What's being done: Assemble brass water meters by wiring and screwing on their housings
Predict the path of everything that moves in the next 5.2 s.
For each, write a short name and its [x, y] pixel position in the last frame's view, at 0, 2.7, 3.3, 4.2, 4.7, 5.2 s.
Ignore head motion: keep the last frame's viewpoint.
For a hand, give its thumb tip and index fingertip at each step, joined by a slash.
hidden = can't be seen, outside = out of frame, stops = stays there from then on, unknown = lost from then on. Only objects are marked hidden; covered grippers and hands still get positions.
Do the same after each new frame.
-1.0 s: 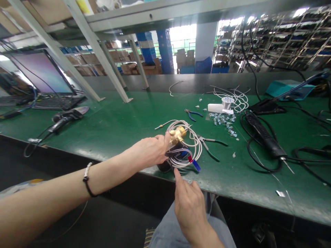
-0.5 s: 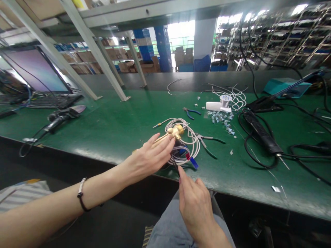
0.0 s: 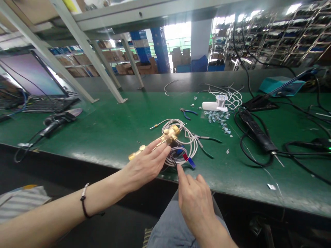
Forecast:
right hand: [186, 182]/[179, 165] [324, 154]/[321, 148] [272, 141]/[275, 136] [201, 164]/[196, 165] [179, 166]/[173, 164] [187, 165]/[188, 170]

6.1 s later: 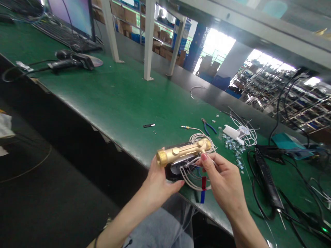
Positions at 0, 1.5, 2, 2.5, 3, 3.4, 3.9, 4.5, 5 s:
brass water meter with black housing and coiled white cables: [185, 156] [232, 186] [223, 186] [211, 183] [211, 181] stops
left hand: [177, 177]/[171, 152] [222, 191]/[215, 177] [232, 193]/[224, 177] [151, 132]/[151, 127] [152, 131]/[151, 134] [144, 121]/[143, 124] [151, 125]/[149, 124] [165, 127]/[162, 129] [151, 124]/[150, 122]
right hand: [203, 157]/[198, 167] [267, 143]/[250, 155] [221, 155]/[217, 152] [215, 156]/[209, 155] [216, 156]/[210, 157] [216, 158]/[211, 156] [209, 159]/[210, 157] [210, 157]/[210, 159] [211, 158]/[211, 162]

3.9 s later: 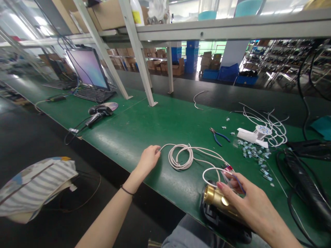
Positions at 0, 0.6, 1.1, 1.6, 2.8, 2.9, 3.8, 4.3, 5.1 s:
brass water meter with black housing and coiled white cables: [226, 207] [226, 207] [225, 208] [224, 207] [222, 204] [221, 207] [210, 194] [216, 199] [216, 201]
left hand: [163, 151]/[161, 150] [175, 150]/[174, 151] [163, 149]/[162, 146] [157, 140]/[154, 137] [255, 229]/[255, 225] [243, 219]/[245, 222] [211, 174]/[200, 177] [205, 218]/[202, 219] [207, 221]/[209, 217]
right hand: [220, 185]/[223, 178] [220, 183]/[223, 181] [222, 183]/[225, 183] [221, 184]/[223, 184] [244, 190]/[250, 201] [242, 194]/[248, 203] [244, 160]/[238, 172] [248, 182]/[237, 191] unknown

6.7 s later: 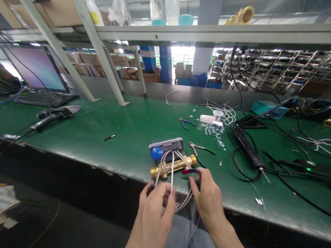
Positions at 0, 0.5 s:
right hand: [193, 179]/[192, 177] [184, 175]/[180, 186]

